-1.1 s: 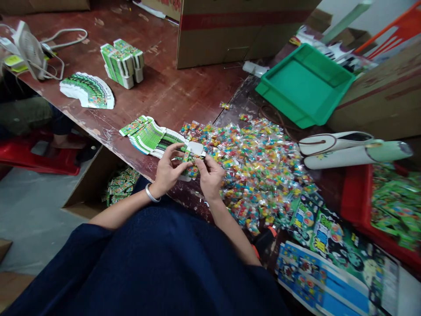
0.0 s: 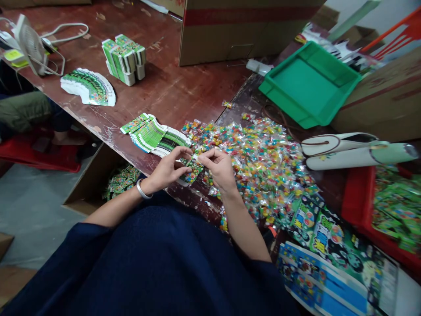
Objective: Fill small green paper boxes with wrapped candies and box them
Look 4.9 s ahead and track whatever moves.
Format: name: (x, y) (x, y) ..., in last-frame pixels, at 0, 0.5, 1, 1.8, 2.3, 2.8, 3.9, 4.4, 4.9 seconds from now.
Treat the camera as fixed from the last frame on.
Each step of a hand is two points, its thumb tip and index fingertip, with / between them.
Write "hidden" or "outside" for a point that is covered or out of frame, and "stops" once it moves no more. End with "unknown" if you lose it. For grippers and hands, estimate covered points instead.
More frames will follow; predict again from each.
small green paper box: (191, 170) (188, 171) (178, 156) (180, 153) (193, 159) (191, 159) (188, 169) hidden hidden
left hand: (191, 169)/(192, 155) (191, 168)/(192, 159) (177, 166)/(178, 155) (179, 158)/(174, 153) (194, 168)/(191, 160) (193, 164)/(191, 148) (191, 167)/(191, 157) (137, 159)/(139, 154) (136, 125)/(129, 121)
right hand: (196, 156)/(201, 159) (193, 165)/(194, 164) (211, 148)/(210, 138) (198, 152)/(198, 148) (198, 148)/(201, 149) (197, 155)/(199, 148) (195, 155)/(194, 163) (209, 159)/(207, 159) (202, 165)/(200, 165)

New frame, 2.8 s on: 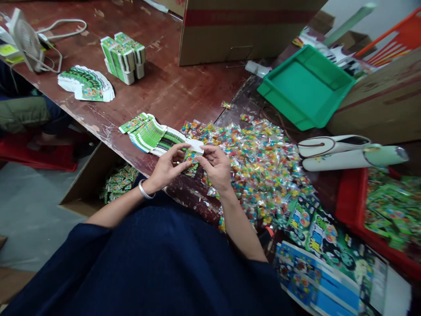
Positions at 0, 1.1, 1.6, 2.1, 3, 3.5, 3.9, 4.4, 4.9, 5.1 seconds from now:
small green paper box: (191, 160) (188, 169) hidden hidden hidden hidden hidden hidden hidden hidden
small green paper box: (132, 123) (132, 123) (132, 123) (135, 118) (192, 160) (186, 161) (189, 161) (185, 176) (188, 173) (190, 173)
left hand: (193, 164)/(191, 149) (191, 167)/(191, 157) (136, 159)/(139, 154) (136, 125)/(128, 120) (195, 171)/(200, 157) (191, 167)/(194, 169) (196, 166)/(198, 146) (195, 171)/(192, 160) (193, 173)/(194, 158) (194, 171)/(198, 157)
right hand: (197, 156)/(199, 148) (196, 156)/(194, 164) (209, 160)/(207, 160) (201, 166)/(200, 166) (195, 171)/(198, 154) (198, 164)/(205, 160) (198, 158)/(209, 150) (196, 159)/(205, 159) (197, 159)/(202, 163) (199, 159)/(201, 165)

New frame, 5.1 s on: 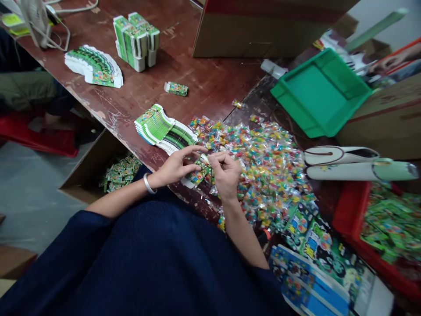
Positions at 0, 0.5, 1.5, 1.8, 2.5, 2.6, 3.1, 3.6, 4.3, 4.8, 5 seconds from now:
small green paper box: (199, 170) (196, 177) (203, 158) (207, 153) (208, 165) (205, 163) (205, 165) (199, 164) hidden hidden hidden
small green paper box: (176, 89) (176, 89) (176, 89) (176, 89) (176, 89) (176, 89) (176, 89) (176, 89) (183, 88) (190, 91) (202, 126)
left hand: (202, 168)/(207, 154) (198, 171)/(190, 165) (196, 165)/(202, 157) (201, 166)/(201, 140) (206, 169)/(199, 153) (204, 167)/(200, 154) (202, 169)/(207, 151) (197, 165)/(197, 151) (180, 91)/(184, 81) (192, 106)/(196, 79) (201, 136)/(206, 107)
right hand: (208, 156)/(209, 162) (219, 146)/(217, 145) (209, 152)/(205, 149) (221, 146)/(220, 147) (212, 154)/(214, 157) (208, 153)/(213, 155) (213, 153)/(211, 161) (207, 155)/(204, 160) (223, 161)/(219, 161) (235, 138)/(235, 131) (214, 135)/(220, 113)

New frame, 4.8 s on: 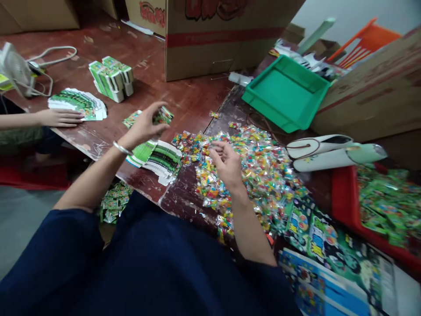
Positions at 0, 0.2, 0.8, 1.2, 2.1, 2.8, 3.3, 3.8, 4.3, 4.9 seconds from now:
small green paper box: (162, 115) (174, 146) (177, 188) (185, 189) (197, 181) (193, 183) (191, 185) (191, 182) (182, 183) hidden
left hand: (168, 128)/(167, 104) (177, 155)/(177, 128) (180, 185)/(186, 167) (183, 192)/(184, 189) (195, 184)/(194, 177) (193, 181)/(194, 168) (194, 181)/(189, 171) (190, 182)/(189, 169) (182, 180)/(185, 170) (132, 127)/(133, 122)
right hand: (210, 151)/(210, 144) (187, 153)/(188, 133) (199, 166)/(198, 160) (228, 157)/(232, 156) (208, 164)/(207, 166) (196, 173)/(192, 171) (198, 172)/(198, 170) (194, 167)/(199, 171) (189, 175)/(190, 174) (195, 176)/(193, 175)

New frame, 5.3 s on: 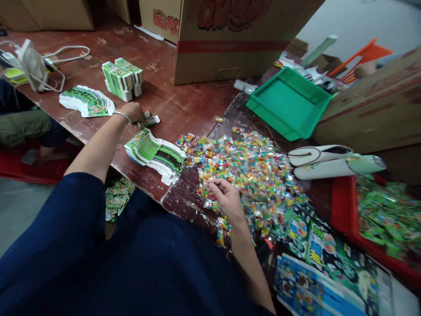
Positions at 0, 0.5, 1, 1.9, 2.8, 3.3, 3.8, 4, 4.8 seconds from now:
small green paper box: (150, 122) (150, 122) (150, 122) (150, 122) (150, 122) (150, 122) (150, 122) (153, 121) (173, 155)
small green paper box: (145, 115) (161, 140) (185, 176) (193, 178) (193, 182) (188, 185) hidden hidden hidden
right hand: (209, 183)/(206, 184) (199, 161)/(194, 155) (203, 164)/(203, 157) (197, 173)/(193, 174) (197, 170)/(201, 171) (193, 178)/(192, 178) (200, 175)/(198, 173) (202, 175)/(200, 172) (192, 162)/(191, 159)

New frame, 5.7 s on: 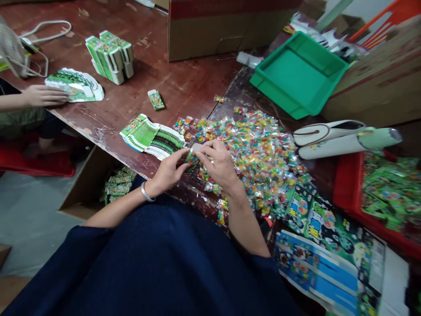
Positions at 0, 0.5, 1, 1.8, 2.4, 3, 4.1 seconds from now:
small green paper box: (193, 157) (196, 161) (196, 164) (198, 166) (196, 162) (192, 158) (193, 164)
left hand: (188, 163)/(191, 149) (194, 164)/(195, 152) (191, 166)/(197, 152) (198, 164)/(195, 153) (192, 163)/(190, 151) (189, 159)/(191, 146) (188, 165)/(196, 148)
right hand: (197, 152)/(195, 154) (201, 155)/(201, 152) (198, 153)/(199, 160) (203, 157)/(205, 155) (203, 153)/(202, 153) (206, 150)/(205, 152) (197, 156)/(202, 158)

